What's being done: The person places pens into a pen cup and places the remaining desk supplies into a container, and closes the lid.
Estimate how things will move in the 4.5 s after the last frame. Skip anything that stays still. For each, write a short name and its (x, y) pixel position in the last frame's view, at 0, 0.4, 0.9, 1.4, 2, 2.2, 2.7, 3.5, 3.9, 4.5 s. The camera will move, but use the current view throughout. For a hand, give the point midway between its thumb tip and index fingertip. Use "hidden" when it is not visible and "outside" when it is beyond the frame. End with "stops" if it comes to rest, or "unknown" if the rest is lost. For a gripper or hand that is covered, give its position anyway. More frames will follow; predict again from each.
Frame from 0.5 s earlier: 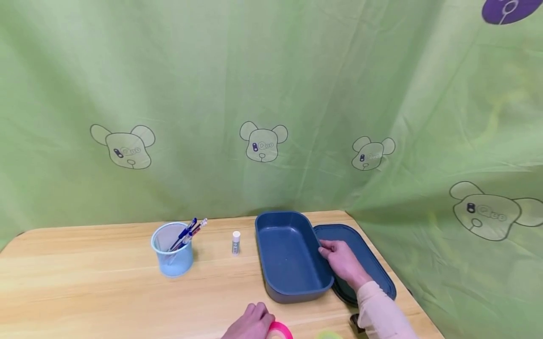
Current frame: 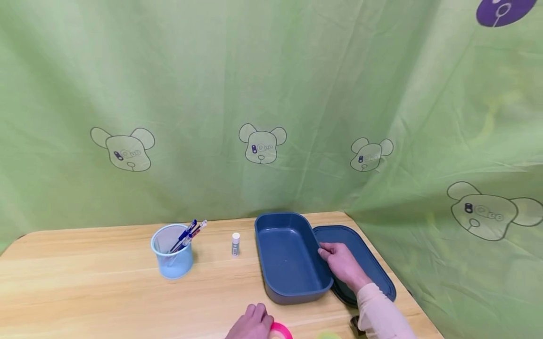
pink tape roll: (277, 334) (275, 331) (272, 327) (262, 299) (260, 281) (260, 277) (271, 261) (297, 263) (301, 269) (300, 275)

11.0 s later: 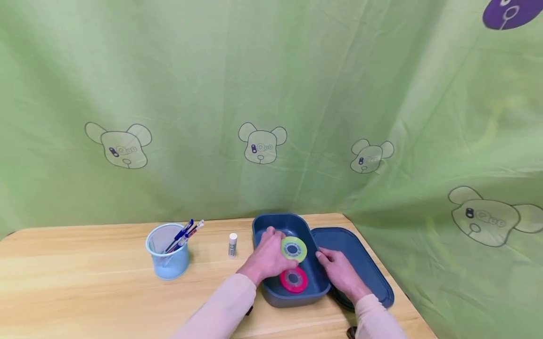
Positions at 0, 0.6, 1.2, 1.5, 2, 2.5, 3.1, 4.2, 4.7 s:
left hand: (304, 249) (307, 250) (305, 250) (304, 244) (305, 238) (300, 229) (265, 226) (243, 242) (247, 245)

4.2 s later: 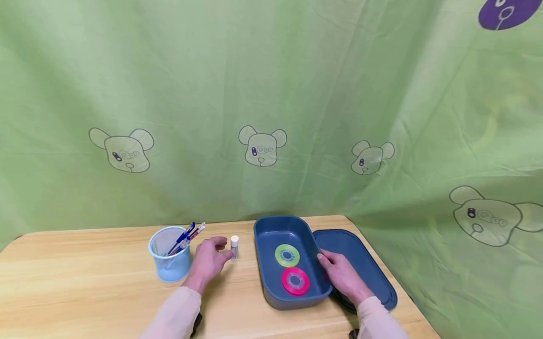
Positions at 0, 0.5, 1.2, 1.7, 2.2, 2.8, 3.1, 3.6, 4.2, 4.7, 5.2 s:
white glue stick: (234, 247) (234, 247) (234, 247) (234, 246) (237, 244) (259, 239) (271, 243) (273, 248) (309, 267) stops
left hand: (245, 244) (249, 247) (250, 248) (249, 247) (253, 245) (275, 239) (285, 242) (288, 247) (285, 245) (278, 242) (277, 240)

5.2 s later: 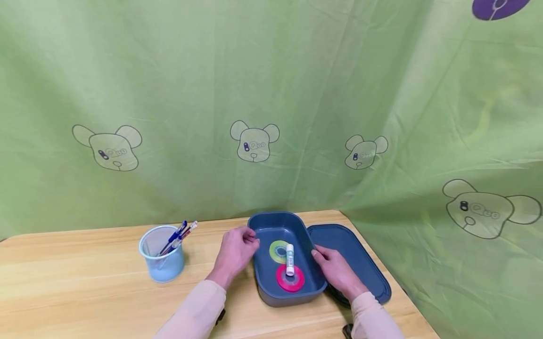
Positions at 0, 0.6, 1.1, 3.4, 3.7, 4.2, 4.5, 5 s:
dark blue container lid: (351, 260) (351, 260) (351, 260) hidden (349, 263) (355, 248) (348, 238) (319, 235)
left hand: (271, 237) (265, 240) (268, 250) stops

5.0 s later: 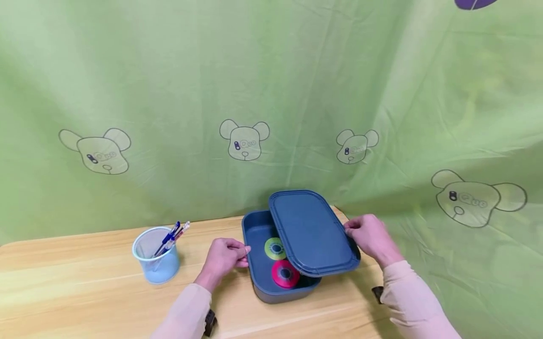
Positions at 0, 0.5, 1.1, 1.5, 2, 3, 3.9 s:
dark blue container lid: (312, 231) (295, 232) (285, 237) (280, 235) (282, 206) (291, 235) (282, 245)
left hand: (262, 247) (265, 230) (266, 235) (262, 232) (263, 217) (266, 226) (266, 235)
right hand: (357, 228) (341, 229) (329, 233) (325, 230) (329, 211) (326, 217) (318, 225)

